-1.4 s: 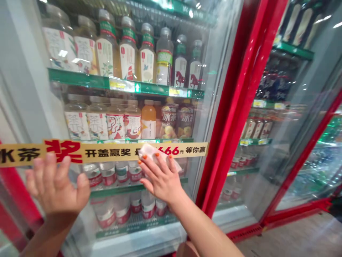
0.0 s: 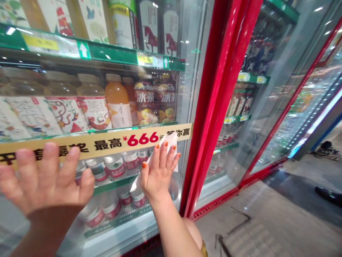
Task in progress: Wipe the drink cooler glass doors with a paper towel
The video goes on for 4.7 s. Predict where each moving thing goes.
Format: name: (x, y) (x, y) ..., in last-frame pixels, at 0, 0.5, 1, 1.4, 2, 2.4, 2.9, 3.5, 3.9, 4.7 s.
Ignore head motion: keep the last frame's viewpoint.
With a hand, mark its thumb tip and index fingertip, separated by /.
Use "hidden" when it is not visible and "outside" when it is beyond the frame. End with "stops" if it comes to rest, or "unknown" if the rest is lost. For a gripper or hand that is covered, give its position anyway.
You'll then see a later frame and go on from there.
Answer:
white paper towel: (159, 158) (168, 189) (117, 166) (81, 129) outside (72, 113) (24, 162) (28, 158) (139, 167) (127, 162)
right hand: (145, 163)/(156, 146) (162, 190)/(170, 180) (101, 189)/(91, 173) (72, 170)/(52, 147) (1, 210)/outside (55, 142)/(15, 103) (30, 201)/outside (31, 204)/outside (133, 182)/(117, 174) (114, 184)/(104, 166)

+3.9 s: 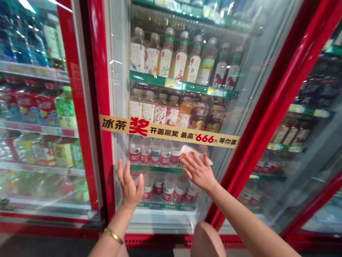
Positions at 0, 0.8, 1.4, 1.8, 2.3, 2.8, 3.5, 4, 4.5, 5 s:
white paper towel: (194, 156) (184, 150) (211, 163) (206, 155) (221, 154) (222, 152) (203, 139) (190, 140) (181, 130) (176, 118)
left hand: (142, 172)/(128, 160) (166, 143)/(162, 126) (166, 144)/(163, 127) (172, 140)/(172, 123) (188, 134)/(195, 116) (188, 135)/(193, 116) (181, 134)/(189, 117) (168, 132)/(168, 115) (156, 134)/(155, 117) (150, 134)/(140, 117)
right hand: (187, 165)/(181, 154) (175, 161)/(174, 147) (200, 162)/(217, 153) (190, 161)/(199, 147) (214, 152)/(229, 141) (214, 151)/(233, 141) (189, 151)/(196, 136) (178, 154)/(181, 138) (170, 144)/(165, 129) (166, 135)/(161, 119)

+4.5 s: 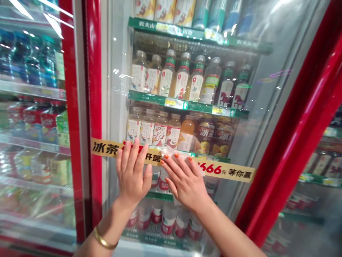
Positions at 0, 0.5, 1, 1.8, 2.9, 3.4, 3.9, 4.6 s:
white paper towel: (179, 158) (174, 144) (144, 127) (222, 137) (213, 195) (242, 121) (256, 76) (223, 22)
left hand: (149, 163)/(147, 145) (143, 161)/(131, 144) (133, 174)/(111, 156) (162, 147)/(163, 127) (180, 138)/(182, 114) unknown
right hand: (166, 174)/(160, 158) (161, 163)/(156, 145) (132, 149)/(123, 130) (204, 146)/(219, 127) (196, 200)/(201, 187) (212, 133)/(224, 108) (232, 92)/(268, 63) (207, 43)/(219, 3)

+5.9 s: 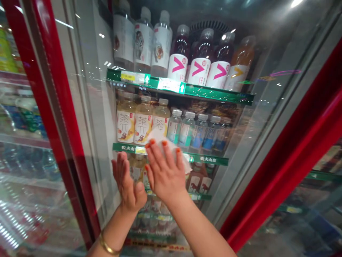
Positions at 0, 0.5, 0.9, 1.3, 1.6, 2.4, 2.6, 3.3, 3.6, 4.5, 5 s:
white paper towel: (166, 148) (145, 147) (152, 137) (187, 156) (151, 169) (179, 163) (163, 140) (187, 168) (118, 132) (79, 128) (105, 108)
left hand: (141, 181)/(126, 162) (122, 187)/(103, 169) (118, 197)/(98, 175) (126, 173)/(110, 161) (130, 169)/(119, 156) (200, 179)/(214, 164) (189, 157)/(197, 139) (199, 180)/(222, 171) (140, 149)/(132, 129) (121, 146)/(91, 126) (136, 138)/(120, 112)
right hand: (154, 166)/(152, 147) (133, 167)/(127, 149) (137, 155)/(130, 135) (173, 161)/(182, 144) (139, 182)/(133, 166) (225, 194)/(241, 171) (230, 183)/(247, 167) (215, 166)/(232, 153) (191, 172)/(201, 155) (156, 170)/(159, 152) (187, 163)/(194, 146)

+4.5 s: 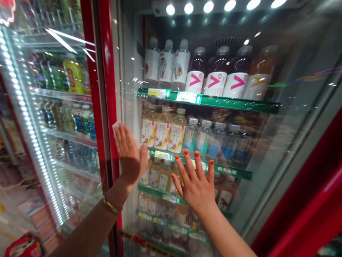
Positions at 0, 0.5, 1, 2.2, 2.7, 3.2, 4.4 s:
white paper towel: (119, 132) (137, 118) (170, 123) (182, 175) (174, 183) (155, 197) (169, 161)
left hand: (145, 148)/(127, 131) (157, 142)/(148, 121) (180, 135)/(175, 108) (197, 195)/(213, 195) (198, 195)/(208, 182) (172, 193)/(174, 182) (175, 165)/(163, 148)
right hand: (172, 173)/(175, 156) (202, 170)/(208, 153) (199, 172)/(212, 153) (225, 186)/(251, 169) (219, 181)/(234, 165) stops

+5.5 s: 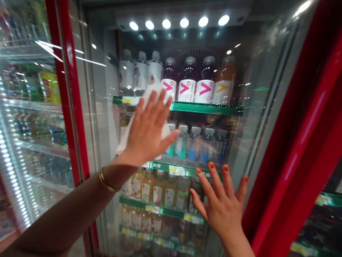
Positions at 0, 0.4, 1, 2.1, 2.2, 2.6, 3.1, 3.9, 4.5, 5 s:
white paper towel: (145, 114) (133, 121) (187, 114) (180, 174) (170, 171) (130, 163) (126, 164) (110, 169) (136, 147) (157, 154)
left hand: (177, 133)/(172, 100) (161, 142)/(158, 114) (218, 139)/(228, 105) (190, 175)/(199, 155) unknown
right hand: (190, 186)/(198, 169) (192, 186)/(199, 167) (207, 205)/(230, 203) (197, 229)/(201, 215) (193, 217)/(195, 202) (163, 193)/(173, 175) (167, 194)/(176, 177) (164, 192)/(173, 175) (198, 211)/(206, 195) (205, 230)/(217, 213)

